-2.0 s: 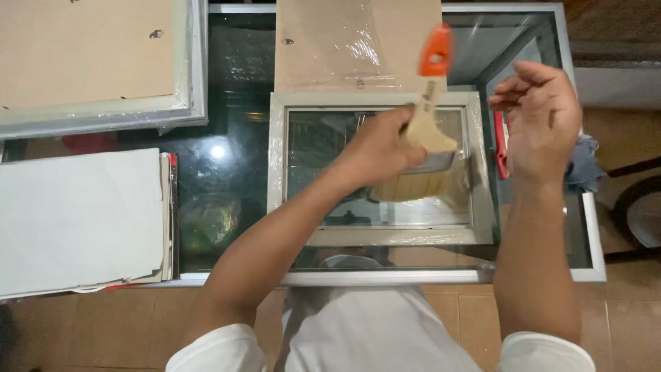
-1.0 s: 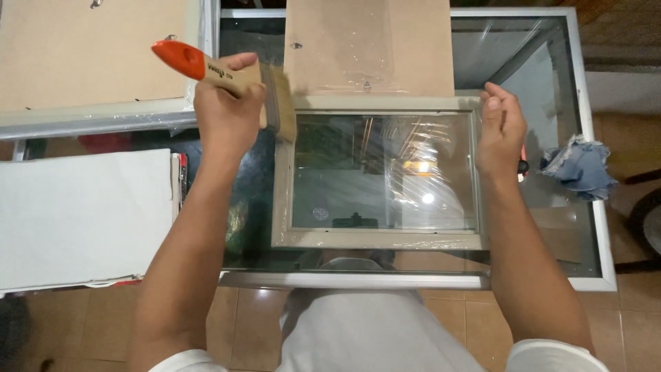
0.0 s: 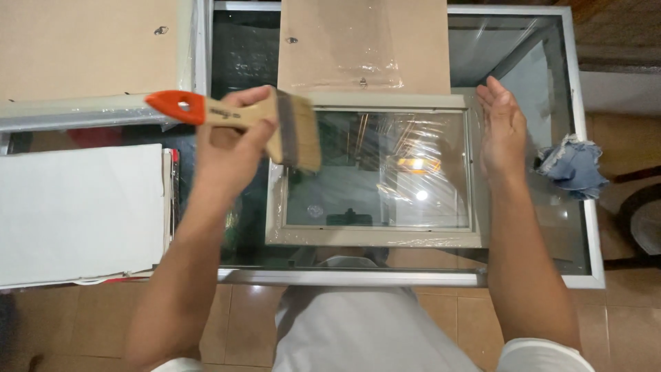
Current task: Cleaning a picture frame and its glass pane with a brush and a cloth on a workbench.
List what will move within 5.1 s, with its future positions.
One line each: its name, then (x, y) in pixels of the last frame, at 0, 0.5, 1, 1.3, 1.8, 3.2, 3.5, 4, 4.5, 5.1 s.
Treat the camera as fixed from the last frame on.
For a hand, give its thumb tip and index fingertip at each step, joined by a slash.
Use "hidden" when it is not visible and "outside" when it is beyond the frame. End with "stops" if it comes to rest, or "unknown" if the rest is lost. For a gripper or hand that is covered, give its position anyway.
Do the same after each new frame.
wide wooden paintbrush with orange handle tip: (244, 118) (408, 138) (264, 136) (451, 192) (219, 171) (425, 106) (255, 108) (450, 92) (226, 68) (287, 182)
left hand: (273, 120)/(266, 88) (424, 149)/(428, 119) (296, 140)/(290, 102) (464, 203)/(475, 172) (244, 180)/(252, 140) (435, 115)/(442, 86) (264, 121)/(267, 90) (458, 100)/(466, 69) (238, 85)/(233, 41) (279, 200)/(308, 177)
right hand: (510, 95)/(493, 76) (522, 96)/(499, 78) (520, 94)/(496, 74) (527, 96)/(501, 74) (505, 98)/(489, 79) (517, 99)/(491, 85) (511, 96)/(491, 82) (521, 102)/(497, 84) (506, 100)/(491, 83) (506, 97)/(495, 79)

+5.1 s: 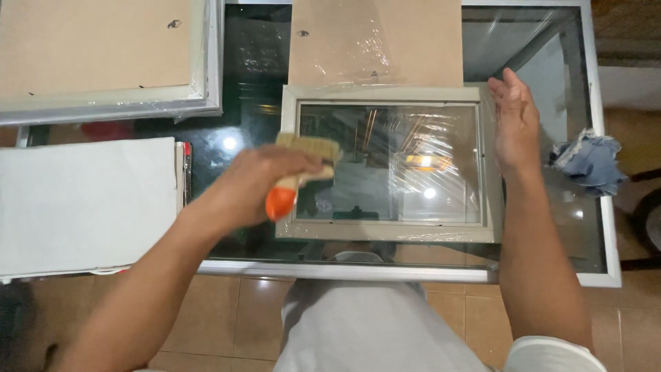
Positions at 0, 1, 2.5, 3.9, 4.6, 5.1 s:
wide wooden paintbrush with orange handle tip: (297, 174) (400, 296) (433, 236) (473, 168) (444, 88) (422, 91)
left hand: (290, 192)/(318, 169) (369, 291)/(406, 289) (419, 239)/(440, 228) (443, 185)/(450, 135) (289, 94)/(287, 88) (269, 91)/(274, 79)
right hand: (517, 89)/(505, 72) (507, 95)/(500, 79) (532, 91)/(505, 76) (471, 173)/(463, 137) (446, 94)/(450, 81) (410, 105)/(407, 52)

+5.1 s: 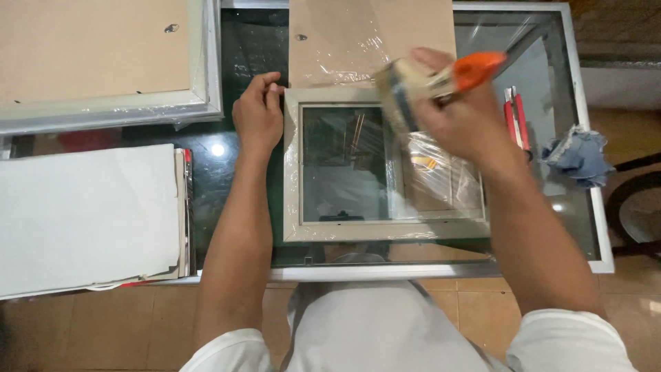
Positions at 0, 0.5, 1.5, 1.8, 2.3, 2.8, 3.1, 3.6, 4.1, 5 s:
wide wooden paintbrush with orange handle tip: (432, 87) (322, 266) (496, 146) (550, 249) (352, 209) (570, 184) (370, 155) (545, 145) (317, 119) (331, 95)
left hand: (271, 89)/(276, 76) (280, 90)/(273, 74) (306, 100)/(289, 85) (305, 100)/(287, 88) (306, 105)/(289, 91) (306, 103)/(289, 90) (285, 87)/(288, 80) (289, 95)/(285, 95) (289, 89)/(285, 89) (285, 90)/(284, 85)
right hand: (420, 101)/(417, 48) (342, 264)/(306, 253) (492, 153)/(483, 134) (539, 265)/(522, 241) (347, 229)/(340, 211) (551, 182)/(554, 171) (361, 173)/(361, 160) (530, 147)/(524, 131) (308, 120)/(299, 108) (322, 91)/(313, 82)

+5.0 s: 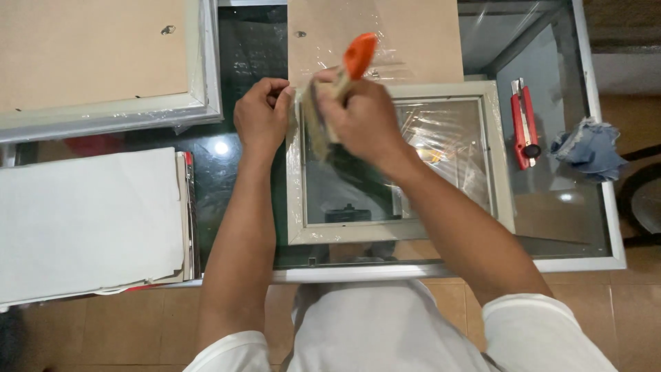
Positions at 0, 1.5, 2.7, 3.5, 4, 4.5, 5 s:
wide wooden paintbrush with orange handle tip: (333, 98) (469, 222) (374, 210) (330, 142) (339, 236) (417, 171) (430, 138)
left hand: (287, 92)/(286, 88) (298, 93)/(287, 91) (299, 98)/(288, 94) (259, 82)/(266, 77) (279, 89)/(276, 81) (302, 99)/(290, 91) (294, 92)/(290, 93)
right hand: (323, 94)/(314, 85) (469, 241)/(443, 222) (400, 230)/(361, 210) (333, 154)/(319, 138) (339, 259)/(315, 229) (402, 173)/(401, 152) (403, 138)/(410, 113)

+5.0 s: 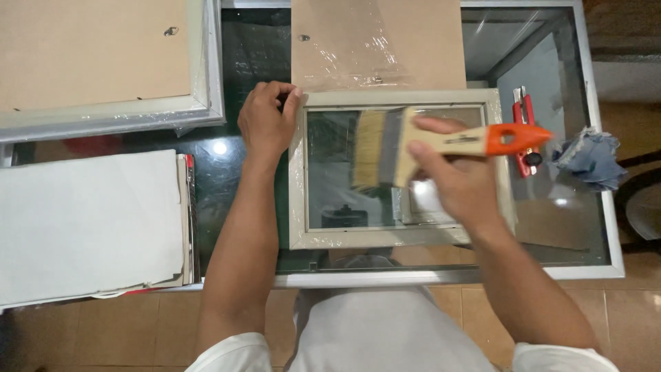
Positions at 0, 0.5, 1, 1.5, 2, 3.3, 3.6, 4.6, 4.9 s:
wide wooden paintbrush with orange handle tip: (434, 143) (538, 140) (427, 108) (493, 88) (541, 227) (412, 160) (382, 174) (328, 123) (333, 247)
left hand: (296, 94)/(292, 95) (299, 98)/(292, 96) (299, 96)/(292, 95) (299, 96)/(292, 95) (299, 95)/(291, 96) (301, 98)/(293, 98) (301, 97)/(292, 97) (274, 90)/(274, 71) (272, 87)/(273, 72)
right hand: (407, 143)/(414, 118) (534, 149)/(528, 130) (419, 108)/(413, 93) (485, 97)/(479, 80) (538, 242)/(510, 223) (414, 172)/(395, 156) (386, 195)/(368, 177) (333, 138)/(315, 115) (350, 260)/(307, 249)

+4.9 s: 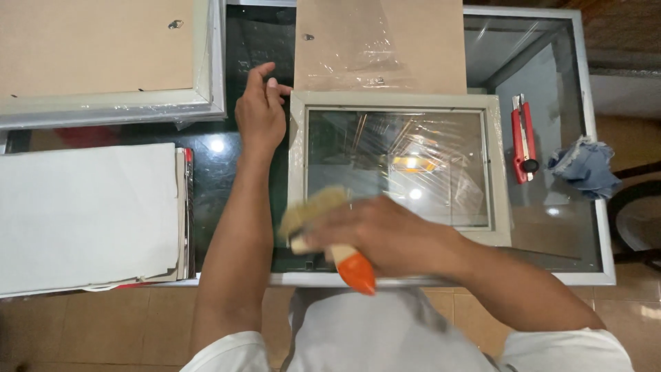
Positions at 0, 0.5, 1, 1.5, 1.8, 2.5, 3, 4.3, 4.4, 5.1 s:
wide wooden paintbrush with orange handle tip: (328, 242) (393, 176) (367, 121) (401, 157) (413, 82) (449, 78) (484, 151) (424, 107) (463, 113) (231, 127)
left hand: (270, 83)/(272, 68) (398, 220)/(390, 149) (375, 152)/(375, 128) (405, 190)/(416, 170) (417, 111)/(413, 97) (447, 98)/(446, 81) (479, 176)/(478, 163) (438, 116)/(441, 86) (475, 123)/(480, 94) (254, 130)/(248, 97)
right hand: (346, 255)/(303, 243) (388, 201)/(404, 189) (463, 113)/(463, 89) (469, 113)/(460, 93) (472, 108)/(462, 96) (520, 90)/(494, 74) (552, 78)/(510, 60) (565, 77)/(518, 61) (575, 77)/(522, 60) (486, 97)/(473, 82)

